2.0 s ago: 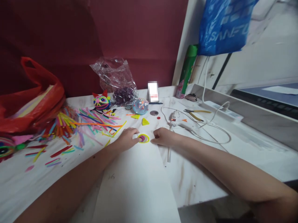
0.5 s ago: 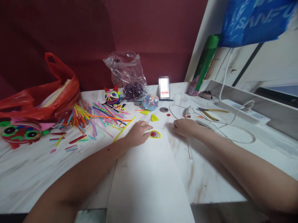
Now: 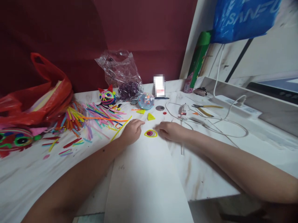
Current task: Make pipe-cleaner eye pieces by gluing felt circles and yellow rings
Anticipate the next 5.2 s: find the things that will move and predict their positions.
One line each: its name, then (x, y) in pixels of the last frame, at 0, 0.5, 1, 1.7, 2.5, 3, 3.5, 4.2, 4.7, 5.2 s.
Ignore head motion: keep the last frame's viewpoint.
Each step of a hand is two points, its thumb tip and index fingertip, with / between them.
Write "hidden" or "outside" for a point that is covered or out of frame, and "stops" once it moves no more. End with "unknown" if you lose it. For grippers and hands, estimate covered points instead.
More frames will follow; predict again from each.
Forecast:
multicolored pipe-cleaner animal head with red ears: (107, 97) (107, 97) (107, 97) (107, 97) (107, 97) (107, 97) (107, 97) (108, 98) (104, 99) (75, 70)
left hand: (140, 128)/(147, 125) (143, 132)/(150, 133) (142, 124)/(145, 122) (112, 158)/(109, 164) (110, 122)/(110, 116) (109, 123)/(110, 117) (109, 117)/(108, 117) (113, 100)/(105, 92) (107, 99)/(98, 93) (91, 82)/(60, 66)
right hand: (161, 132)/(154, 132) (160, 132)/(151, 132) (161, 134)/(152, 133) (157, 134)/(155, 130) (154, 133)/(153, 129) stops

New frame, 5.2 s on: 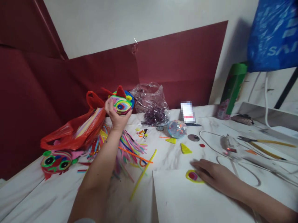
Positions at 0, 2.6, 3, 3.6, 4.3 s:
multicolored pipe-cleaner animal head with red ears: (121, 103) (131, 122) stops
small white bead: hidden hidden hidden (173, 173) (163, 166)
left hand: (130, 111)/(111, 100) (142, 124)/(141, 123) unknown
right hand: (197, 170)/(191, 167) (204, 162)/(195, 161) (199, 174)/(195, 166) (200, 179)/(190, 176) (205, 171)/(192, 164)

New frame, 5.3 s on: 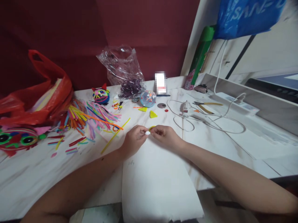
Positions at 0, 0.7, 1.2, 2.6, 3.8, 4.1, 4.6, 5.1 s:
white hot glue gun: (185, 110) (185, 110) (184, 111) (179, 113) (166, 133) (166, 133) stops
small white bead: (148, 133) (129, 124) stops
left hand: (147, 135)/(147, 132) (129, 124)/(131, 123) (146, 204)/(155, 157) (157, 177)/(156, 150) (156, 165)/(154, 151) stops
right hand: (153, 134)/(152, 136) (162, 123)/(160, 124) (182, 103)/(180, 103) (176, 120)/(171, 123) (166, 139)/(168, 145) stops

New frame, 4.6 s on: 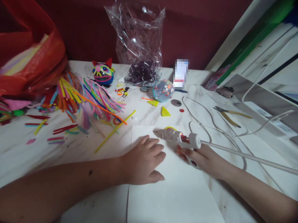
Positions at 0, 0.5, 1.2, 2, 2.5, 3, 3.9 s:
white hot glue gun: (180, 139) (181, 139) (193, 131) (206, 116) (208, 118) stops
small red felt circle: (182, 110) (182, 110) (182, 110) (182, 110) (182, 107) (153, 131) hidden
left hand: (163, 179)/(162, 159) (164, 179)/(162, 159) (163, 179)/(162, 160) (161, 171)/(164, 158) (161, 171)/(165, 159) (154, 134)/(151, 138) (158, 161)/(155, 160)
right hand: (181, 148)/(183, 157) (181, 148)/(184, 157) (191, 139)/(183, 141) (206, 112)/(200, 114) (184, 106)/(180, 110) (153, 131)/(152, 135) (155, 127)/(156, 132)

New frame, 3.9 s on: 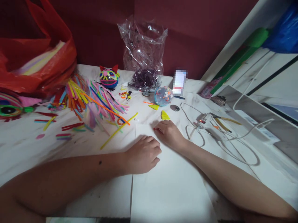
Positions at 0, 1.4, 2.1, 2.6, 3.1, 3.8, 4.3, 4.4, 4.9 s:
short pink and blue striped pipe-cleaner strip: (64, 136) (64, 136) (64, 136) (64, 136) (61, 140) (63, 142) (127, 134) (129, 134) (126, 137)
left hand: (158, 159)/(155, 157) (160, 151)/(158, 139) (156, 150)/(155, 140) (147, 130)/(145, 136) (56, 144)/(60, 147) (57, 147)/(60, 150) (123, 133)/(122, 137) (126, 135)/(124, 138) (121, 125)/(121, 128)
right hand: (156, 128)/(156, 133) (174, 114)/(168, 114) (173, 115)/(169, 116) (174, 116)/(170, 114) (173, 117)/(170, 115) (174, 116)/(170, 116) (179, 109)/(173, 109) (181, 107)/(176, 107) (228, 90)/(220, 90)

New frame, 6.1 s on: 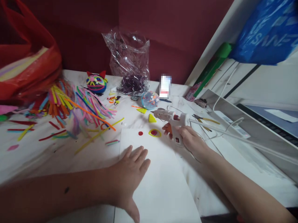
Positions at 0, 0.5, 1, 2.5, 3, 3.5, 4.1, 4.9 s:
white hot glue gun: (173, 120) (175, 120) (169, 126) (165, 143) (165, 144) (165, 144) stops
left hand: outside/(152, 166) outside/(162, 184) outside/(164, 200) (147, 215)/(150, 168) stops
right hand: (174, 128)/(164, 129) (175, 125)/(166, 128) (170, 133)/(161, 137) (169, 148)/(167, 158) (169, 149)/(168, 158) (169, 150)/(169, 160) (170, 152)/(170, 159) (171, 152)/(171, 161)

